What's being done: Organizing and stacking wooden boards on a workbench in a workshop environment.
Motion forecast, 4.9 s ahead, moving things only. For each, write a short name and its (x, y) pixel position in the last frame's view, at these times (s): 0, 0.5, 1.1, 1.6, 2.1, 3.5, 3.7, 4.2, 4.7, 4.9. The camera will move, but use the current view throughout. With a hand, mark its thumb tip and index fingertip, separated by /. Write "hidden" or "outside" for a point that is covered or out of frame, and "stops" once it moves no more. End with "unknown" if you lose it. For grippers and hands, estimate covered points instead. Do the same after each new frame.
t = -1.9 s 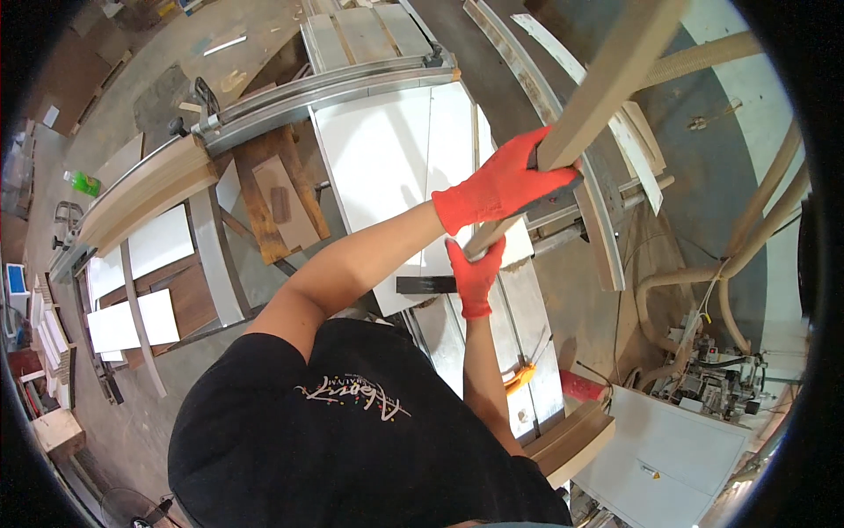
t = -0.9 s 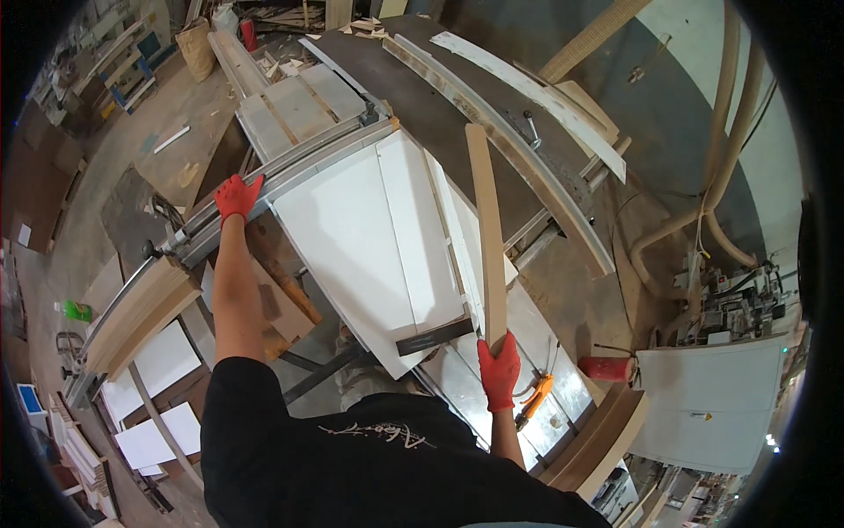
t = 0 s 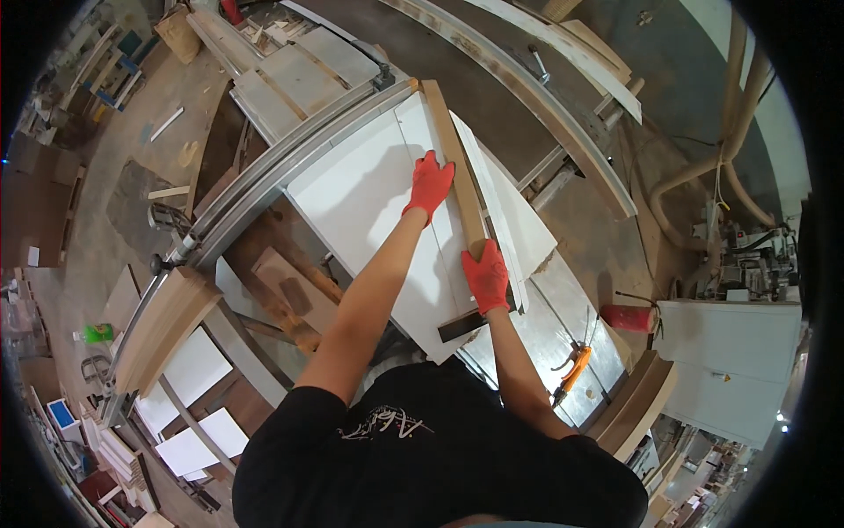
long brown MDF strip: (460, 178) (469, 194) (493, 211) (484, 198) (482, 189) (459, 185) stops
left hand: (451, 166)/(437, 156) (462, 172)/(455, 169) (481, 178)/(467, 167) (476, 175)/(456, 153) (483, 188)/(461, 158) (478, 159)/(449, 134) stops
right hand: (465, 255)/(483, 249) (483, 274)/(495, 255) (495, 282)/(516, 255) (503, 226)/(523, 213) (475, 226)/(516, 209) (460, 227)/(494, 209) stops

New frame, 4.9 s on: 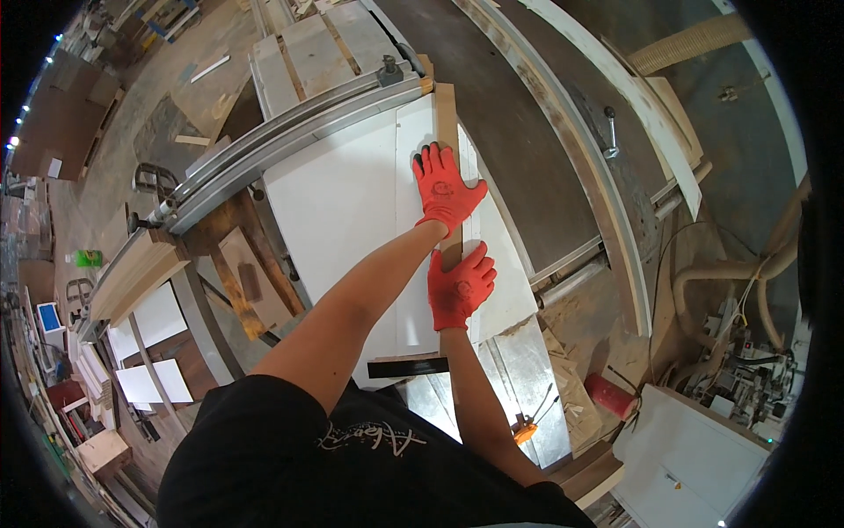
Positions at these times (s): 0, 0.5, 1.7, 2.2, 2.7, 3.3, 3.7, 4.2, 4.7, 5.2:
right hand: (437, 254)/(483, 244) (436, 253)/(483, 243) (435, 249)/(480, 238) (434, 246)/(479, 235) (434, 244)/(477, 234) (439, 246)/(482, 231) (444, 247)/(487, 231) (439, 249)/(484, 235) (515, 394)/(550, 405) (541, 430)/(537, 414)

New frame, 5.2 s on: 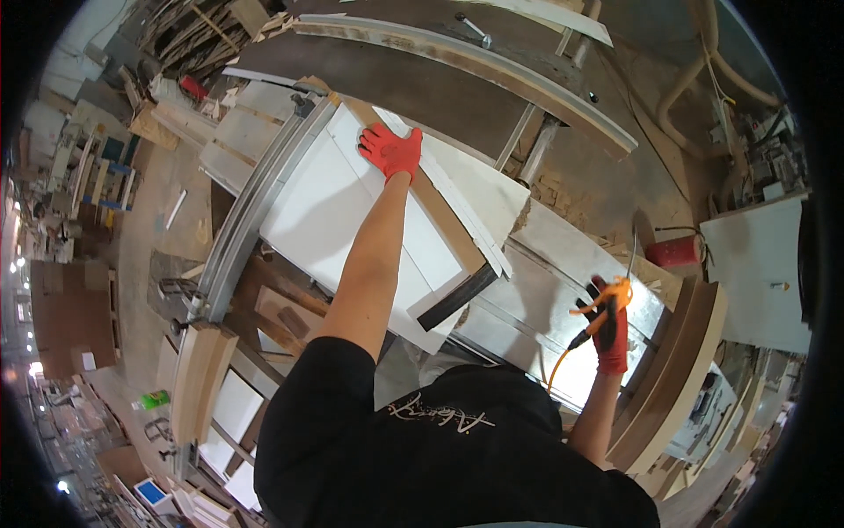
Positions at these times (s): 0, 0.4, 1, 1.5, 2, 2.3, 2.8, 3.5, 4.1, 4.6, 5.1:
long brown MDF strip: (417, 180) (422, 181) (424, 179) (415, 170) (420, 184) (400, 196) (406, 187) (411, 190) (400, 181) (386, 161) (415, 180)
orange air blow gun: (611, 301) (599, 215) (439, 88) (393, 91) (657, 262) (619, 302) (558, 337) (595, 405) (559, 475) (460, 454) (508, 451)
left hand: (418, 131)/(383, 129) (424, 133)/(387, 130) (425, 134)/(385, 129) (423, 134)/(385, 129) (429, 136)/(386, 129) (400, 135)/(362, 137) (409, 128)/(370, 129) (412, 131)/(371, 128) (404, 118)/(362, 124) (405, 113)/(367, 114) (418, 189)/(418, 179)
right hand: (614, 296)/(603, 286) (576, 231)/(589, 222) (426, 91)/(435, 99) (389, 91)/(396, 94) (670, 263)/(646, 260) (637, 316)/(605, 303) (560, 346)/(552, 354) (589, 415)/(582, 418) (559, 469)/(557, 482) (465, 444)/(454, 451) (515, 447)/(507, 441)

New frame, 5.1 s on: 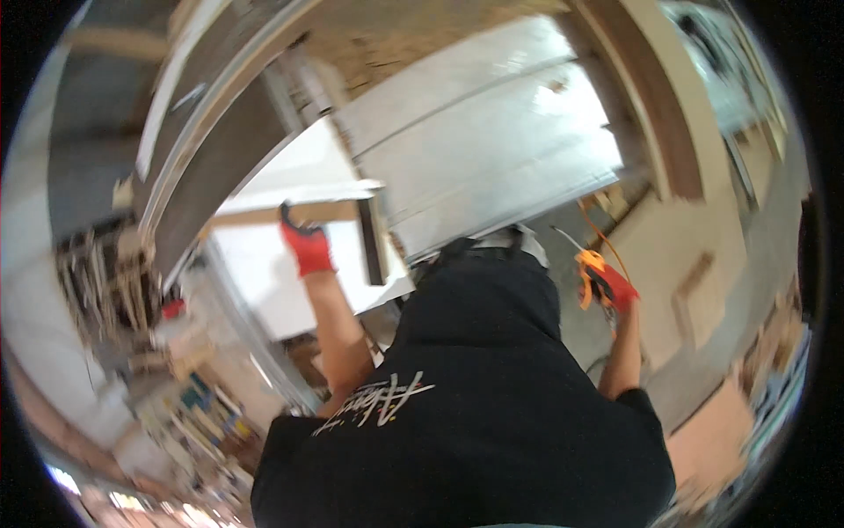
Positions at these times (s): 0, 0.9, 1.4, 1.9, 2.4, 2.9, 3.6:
long brown MDF strip: (280, 214) (270, 215) (212, 302) (383, 421) (374, 435) (364, 424) (364, 404)
orange air blow gun: (593, 271) (446, 107) (483, 171) stops
left hand: (285, 217)/(283, 207) (295, 208)/(305, 201) (302, 282)/(291, 273) (375, 439)/(376, 428) (385, 446)/(396, 446) (360, 445)/(388, 440) (367, 425)/(361, 415)
right hand: (591, 265)/(583, 264) (431, 111)/(435, 73) (377, 253)/(337, 234) (383, 344)/(365, 340) (335, 391)/(338, 387) (320, 374)/(324, 370) (341, 371)/(328, 359)

